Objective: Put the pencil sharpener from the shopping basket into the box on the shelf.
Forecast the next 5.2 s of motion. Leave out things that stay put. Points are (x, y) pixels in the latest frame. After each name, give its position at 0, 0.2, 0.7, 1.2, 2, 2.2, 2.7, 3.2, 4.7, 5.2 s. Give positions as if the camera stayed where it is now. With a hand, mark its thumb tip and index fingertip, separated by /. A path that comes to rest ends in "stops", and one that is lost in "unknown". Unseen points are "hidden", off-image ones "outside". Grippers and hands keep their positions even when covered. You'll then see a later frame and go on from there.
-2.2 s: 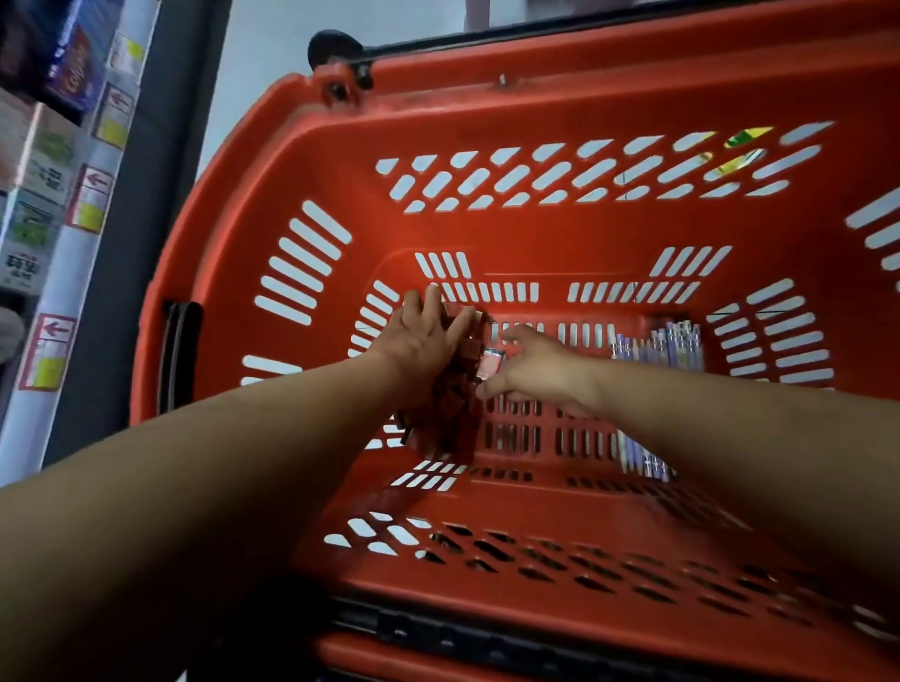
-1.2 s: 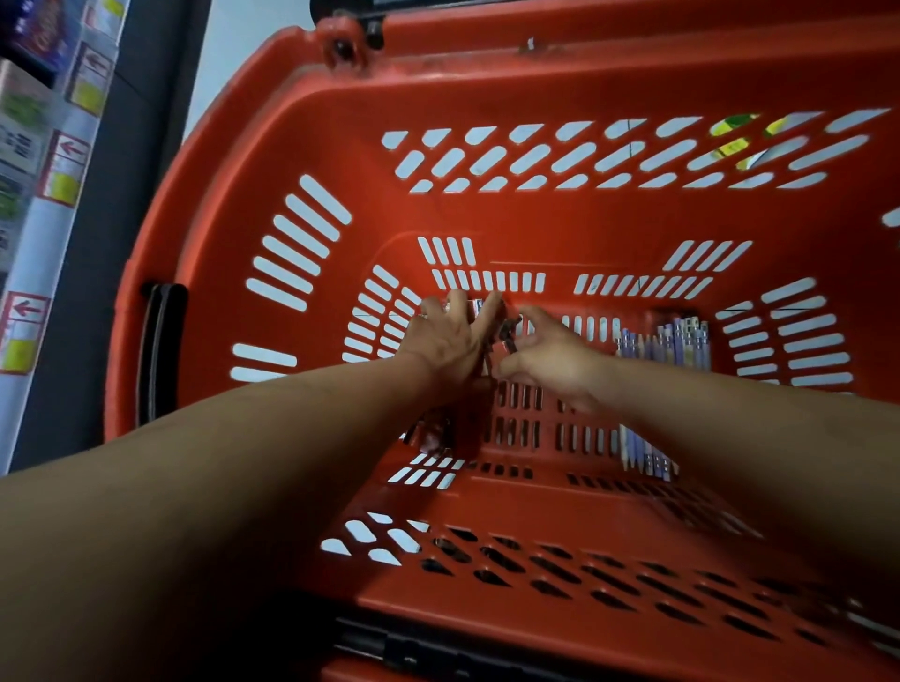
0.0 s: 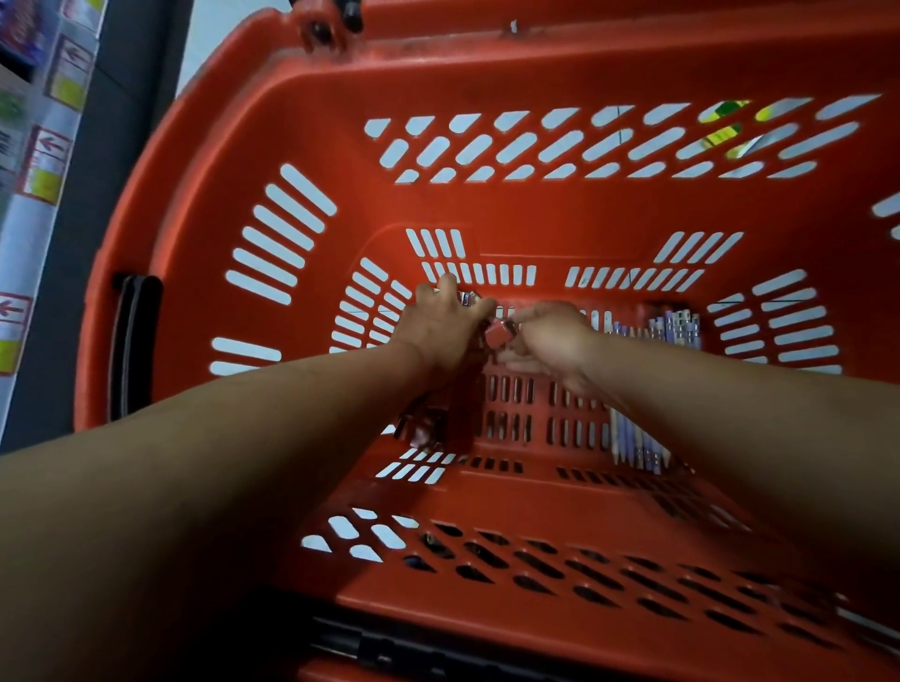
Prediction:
bunch of small red and black stationery blocks: (481, 321) (476, 315) (477, 317) (465, 302) hidden hidden hidden hidden hidden hidden
left hand: (483, 351)/(481, 305) (480, 347)/(483, 303) (473, 347)/(487, 304) (465, 332)/(489, 295) unknown
right hand: (523, 350)/(505, 329) (528, 342)/(523, 322) (544, 341)/(530, 330) (529, 336)/(524, 274) unknown

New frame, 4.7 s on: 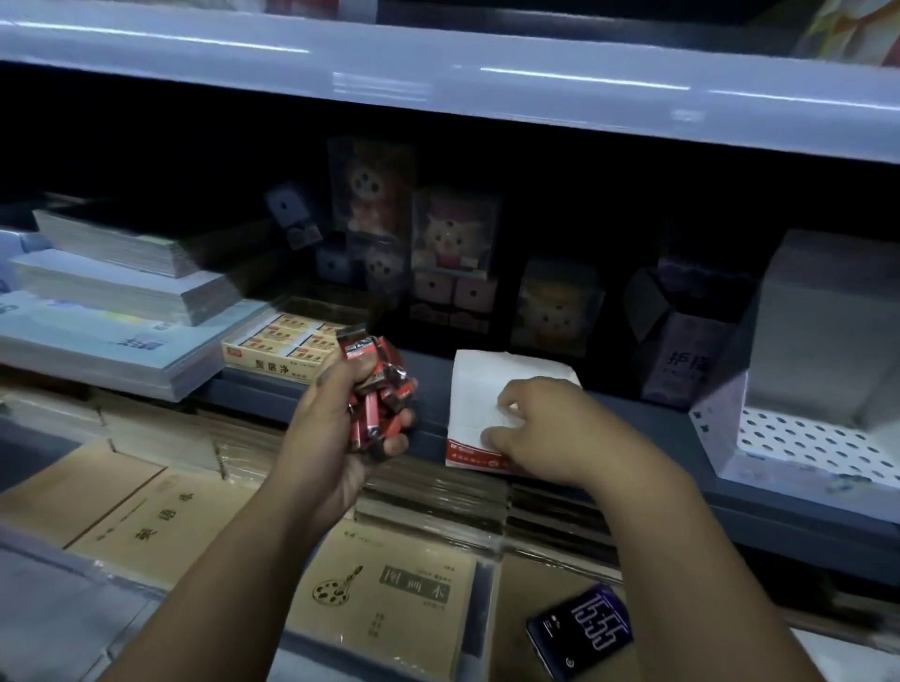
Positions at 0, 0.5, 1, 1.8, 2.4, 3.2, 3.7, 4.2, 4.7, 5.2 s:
small red and black block: hidden hidden (418, 346) (478, 376) (464, 380) (460, 382) stops
small red and black block: hidden hidden hidden hidden hidden (424, 375) (444, 352) (485, 381) stops
left hand: (379, 358)/(391, 349) (383, 348)/(406, 348) (397, 349)/(423, 343) (387, 347)/(410, 331) (396, 348)/(417, 341) (398, 347)/(421, 342) (395, 345)/(411, 340) stops
right hand: (488, 425)/(502, 413) (435, 366)/(434, 347) (423, 362)/(426, 307) (478, 371)/(476, 364) (477, 391)/(477, 389) (424, 366)/(425, 345) (446, 351)/(447, 331) (487, 384)/(488, 380) (473, 371)/(459, 363) (411, 383)/(407, 356)

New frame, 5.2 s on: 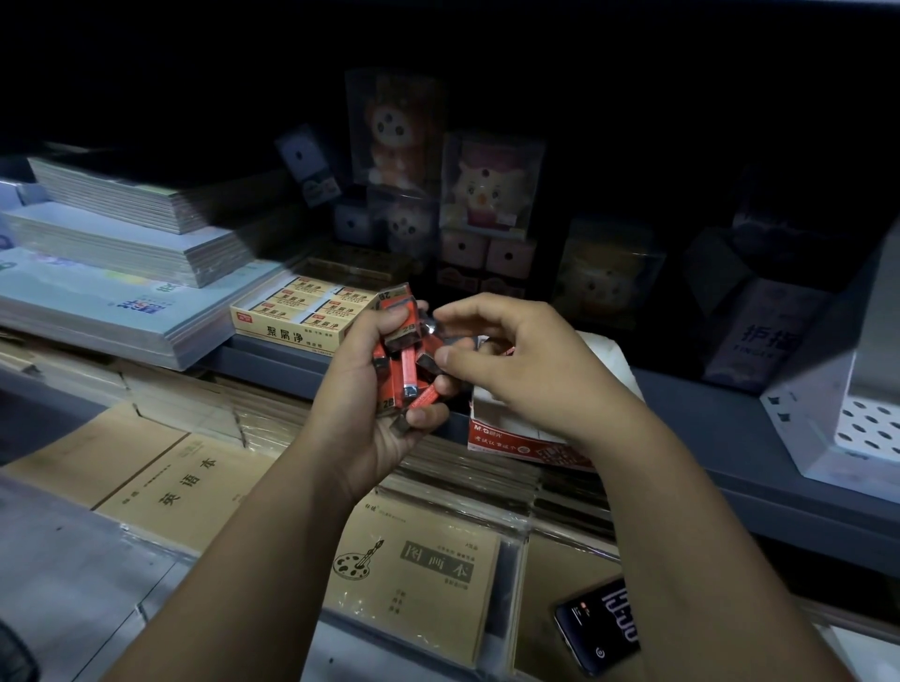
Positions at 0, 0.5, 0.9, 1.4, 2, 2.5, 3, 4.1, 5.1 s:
small red and black block: (437, 352) (530, 312) (551, 354) (543, 363) hidden hidden hidden hidden hidden
small red and black block: hidden hidden hidden hidden (427, 321) (450, 319) (516, 309) hidden hidden
left hand: (414, 309)/(439, 310) (423, 312)/(435, 309) (430, 315)/(439, 311) (430, 313)/(439, 315) (440, 307)/(472, 334) (436, 320)/(464, 339) (435, 325)/(449, 313) (426, 321)/(448, 313) (422, 317)/(449, 327)
right hand: (439, 357)/(434, 324) (547, 304)/(538, 296) (560, 351)/(555, 311) (548, 364)/(539, 358) (436, 323)/(439, 330) (462, 325)/(459, 340) (532, 314)/(526, 315) (519, 326)/(506, 320) (517, 310)/(500, 303)

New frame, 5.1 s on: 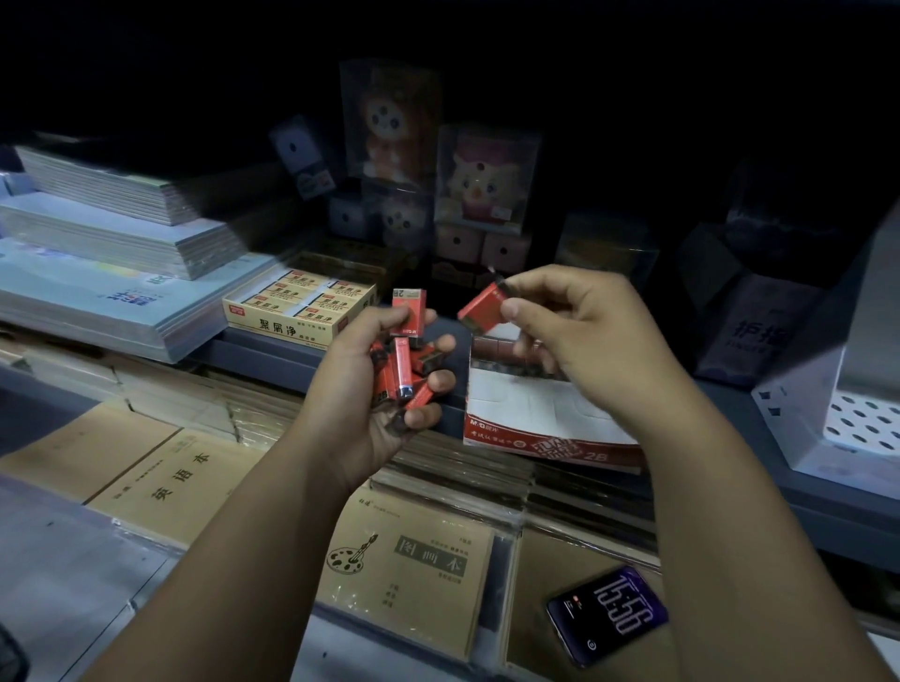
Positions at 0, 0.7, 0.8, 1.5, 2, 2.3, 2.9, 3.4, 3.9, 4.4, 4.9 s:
bunch of small red and black stationery blocks: (402, 360) (407, 363) (408, 363) (409, 363) (419, 379) (414, 384) (409, 381) (409, 373) (413, 373) (408, 379) (408, 370)
small red and black block: (485, 308) (595, 371) (596, 373) (583, 363) hidden hidden hidden hidden hidden hidden hidden
small red and black block: hidden hidden hidden hidden (441, 318) (466, 314) (484, 373) stops
small red and black block: hidden hidden hidden hidden hidden hidden hidden hidden (443, 356) (458, 352) (509, 380)
left hand: (416, 310)/(442, 321) (420, 313)/(446, 323) (419, 312)/(446, 323) (421, 316)/(446, 320) (442, 325)/(464, 347) (434, 348)/(464, 332) (423, 345)/(450, 324) (435, 336)/(437, 349) (444, 337)/(433, 342) (443, 335)/(445, 347) (375, 281)/(428, 328)
right hand: (511, 304)/(493, 297) (606, 344)/(587, 343) (592, 352)/(588, 347) (589, 379)/(593, 374) (457, 305)/(457, 298) (480, 295)/(474, 296) (476, 388)/(489, 369) (475, 406)/(486, 382) (479, 359)/(476, 373) (472, 355)/(467, 335) (522, 370)/(522, 362)

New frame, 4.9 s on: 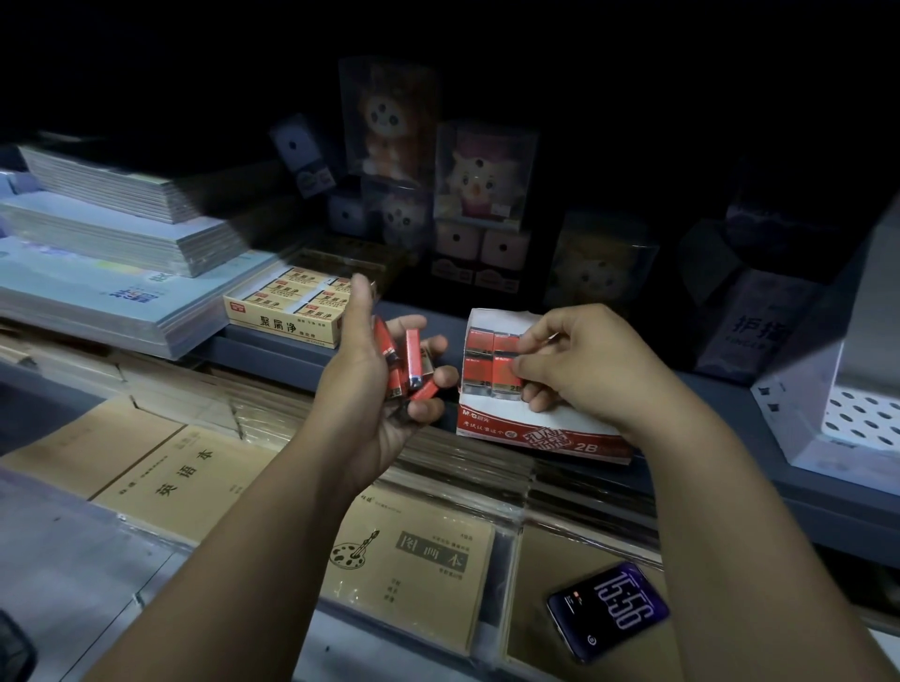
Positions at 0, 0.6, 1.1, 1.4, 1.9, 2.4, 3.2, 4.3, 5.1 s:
bunch of small red and black stationery blocks: (406, 366) (410, 370) (416, 378) (418, 377) (415, 371) (421, 380) (420, 410) (416, 378) (414, 413)
small red and black block: hidden (423, 353) (436, 357) (466, 336) (563, 349) (539, 384) hidden (540, 383) (540, 383)
small red and black block: hidden hidden hidden hidden (411, 347) (449, 342) (476, 360) (571, 384) (570, 386)
left hand: (373, 277)/(426, 324) (423, 316)/(441, 343) (429, 306)/(447, 327) (419, 303)/(432, 333) (409, 322)/(427, 349) (444, 329)/(452, 348) (466, 345)/(474, 353) (414, 322)/(443, 327) (396, 308)/(460, 358)
right hand: (521, 366)/(520, 357) (485, 373)/(496, 360) (437, 346)/(446, 346) (477, 330)/(467, 322) (581, 352)/(576, 341) (550, 404)/(543, 398) (482, 356)/(481, 331) (574, 391)/(576, 385) (422, 364)/(420, 345)

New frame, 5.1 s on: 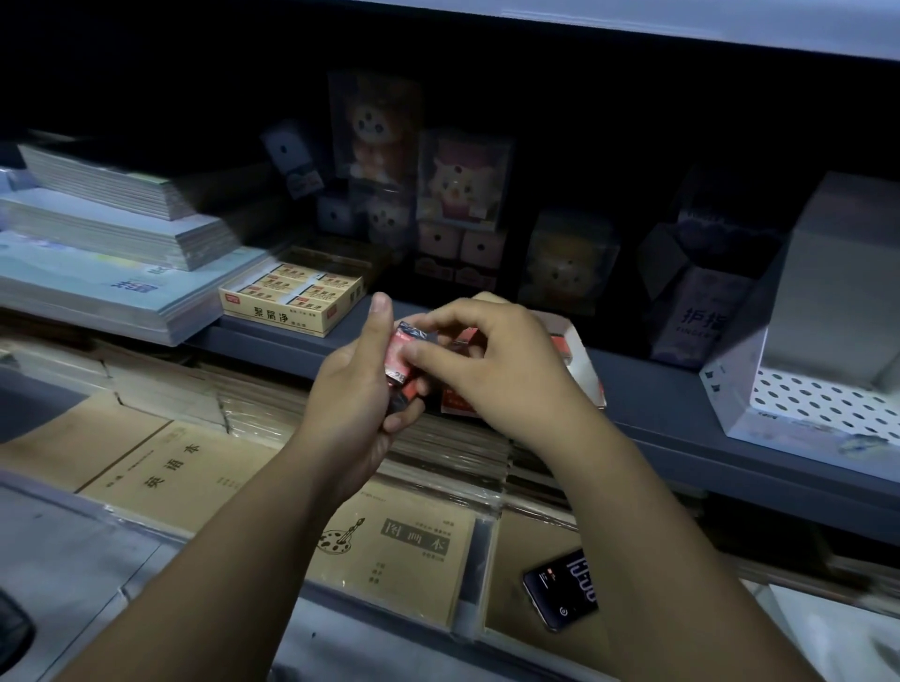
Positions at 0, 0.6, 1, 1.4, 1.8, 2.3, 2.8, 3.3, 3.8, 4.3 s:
small red and black block: (404, 353) (545, 331) (570, 366) (563, 376) hidden hidden hidden hidden hidden hidden
small red and black block: hidden (404, 362) (388, 359) (412, 355) (407, 354) (435, 343) (462, 380) stops
small red and black block: hidden hidden hidden hidden hidden (385, 372) (390, 366) (431, 351) (456, 352) (491, 385)
left hand: (382, 297)/(439, 344) (407, 383)/(417, 316) (390, 335)/(408, 320) (407, 323)/(425, 342) (411, 324)/(414, 347) (404, 328)/(428, 336) (395, 350)/(420, 336) (420, 358)/(425, 342) (426, 353)/(431, 337) (470, 415)/(448, 352)
right hand: (405, 346)/(404, 330) (562, 311)/(555, 313) (576, 344)/(567, 353) (561, 386)/(562, 363) (516, 349)/(515, 347) (446, 338)/(436, 318) (468, 370)/(463, 368) (455, 380)/(470, 372) (466, 349)/(464, 348) (496, 371)/(513, 379)

